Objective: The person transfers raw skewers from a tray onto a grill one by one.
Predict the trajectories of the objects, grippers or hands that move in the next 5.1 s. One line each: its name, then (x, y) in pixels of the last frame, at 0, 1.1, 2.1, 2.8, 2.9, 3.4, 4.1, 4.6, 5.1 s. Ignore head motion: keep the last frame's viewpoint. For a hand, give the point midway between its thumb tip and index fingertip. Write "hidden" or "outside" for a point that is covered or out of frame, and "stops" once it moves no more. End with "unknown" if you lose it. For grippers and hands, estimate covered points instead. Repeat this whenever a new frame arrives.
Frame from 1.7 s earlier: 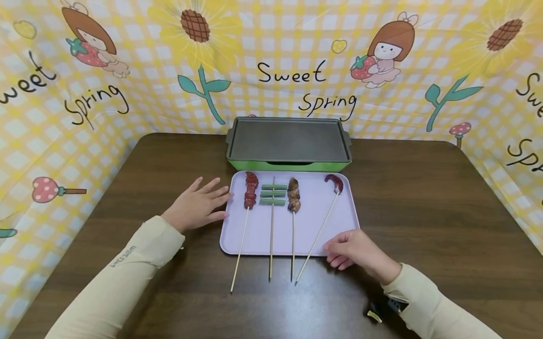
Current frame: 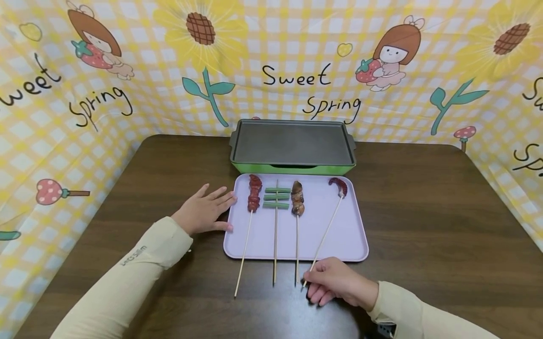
dark red octopus tentacle skewer: (328, 228) (330, 230) (333, 208) (338, 189) (338, 185) (337, 178) (335, 168) (332, 159) (332, 158)
right hand: (294, 278) (305, 278) (309, 269) (311, 242) (311, 238) (311, 226) (308, 211) (304, 200) (303, 195)

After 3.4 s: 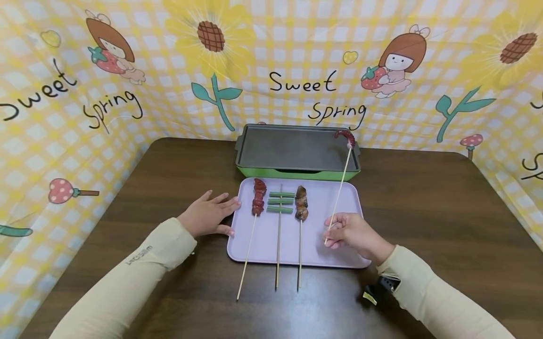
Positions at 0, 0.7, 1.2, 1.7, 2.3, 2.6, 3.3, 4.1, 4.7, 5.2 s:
dark red octopus tentacle skewer: (342, 183) (340, 173) (337, 164) (336, 163) (338, 164) (336, 163) stops
right hand: (314, 230) (312, 215) (309, 204) (307, 199) (309, 193) (306, 193) (303, 196) (305, 196) (301, 228) (297, 252)

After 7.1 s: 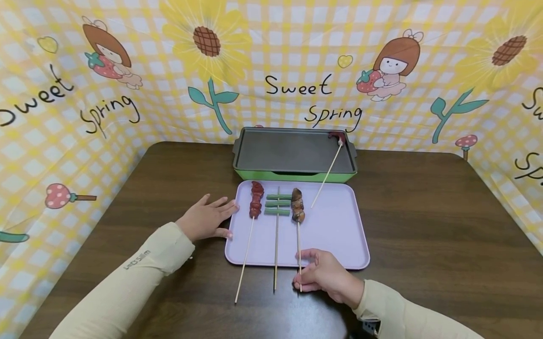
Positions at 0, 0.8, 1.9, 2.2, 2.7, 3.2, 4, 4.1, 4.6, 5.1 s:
brown meat skewer: (299, 230) (296, 229) (296, 216) (300, 207) (302, 198) (302, 189) (307, 179) (306, 180) (306, 174) (305, 169)
right hand: (287, 266) (286, 268) (284, 255) (286, 245) (289, 233) (288, 223) (290, 213) (290, 212) (289, 201) (288, 193)

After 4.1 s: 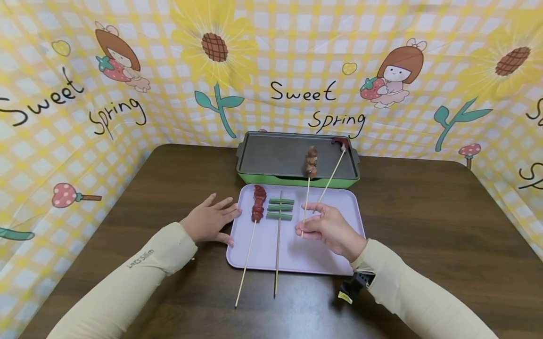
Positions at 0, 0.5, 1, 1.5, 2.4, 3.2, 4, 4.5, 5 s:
brown meat skewer: (309, 185) (309, 178) (308, 173) (312, 164) stops
right hand: (292, 216) (291, 205) (290, 197) (291, 188) (294, 182) (293, 180) (294, 179) (297, 180) (300, 178)

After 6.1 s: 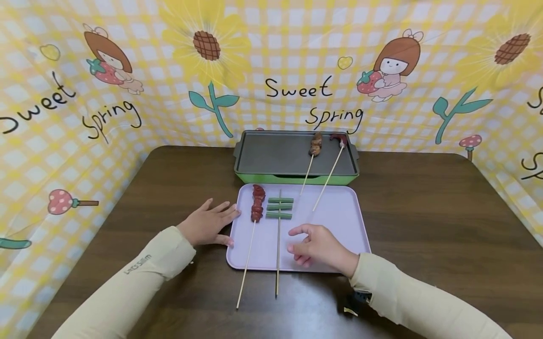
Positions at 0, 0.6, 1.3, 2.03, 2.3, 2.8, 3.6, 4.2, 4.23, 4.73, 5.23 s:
green bean skewer: (279, 230) (279, 230) (279, 230) (279, 231) (279, 231) (278, 230) (275, 225) (280, 211) (280, 210) (285, 198) (283, 188)
right hand: (279, 241) (279, 255) (269, 288) (264, 294) (266, 292) (266, 282) (267, 285) (269, 272) (270, 271) (270, 251) (266, 235)

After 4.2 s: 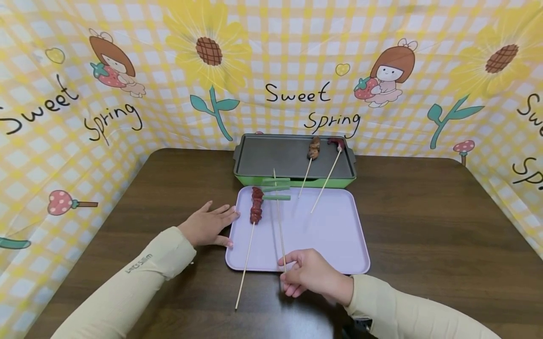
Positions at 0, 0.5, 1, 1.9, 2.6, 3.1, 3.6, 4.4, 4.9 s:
green bean skewer: (279, 212) (284, 200) (282, 190) (283, 179) (280, 169) (282, 166) stops
right hand: (269, 271) (270, 252) (265, 236) (262, 218) (258, 201) (261, 196) (262, 193) (269, 190) (264, 205)

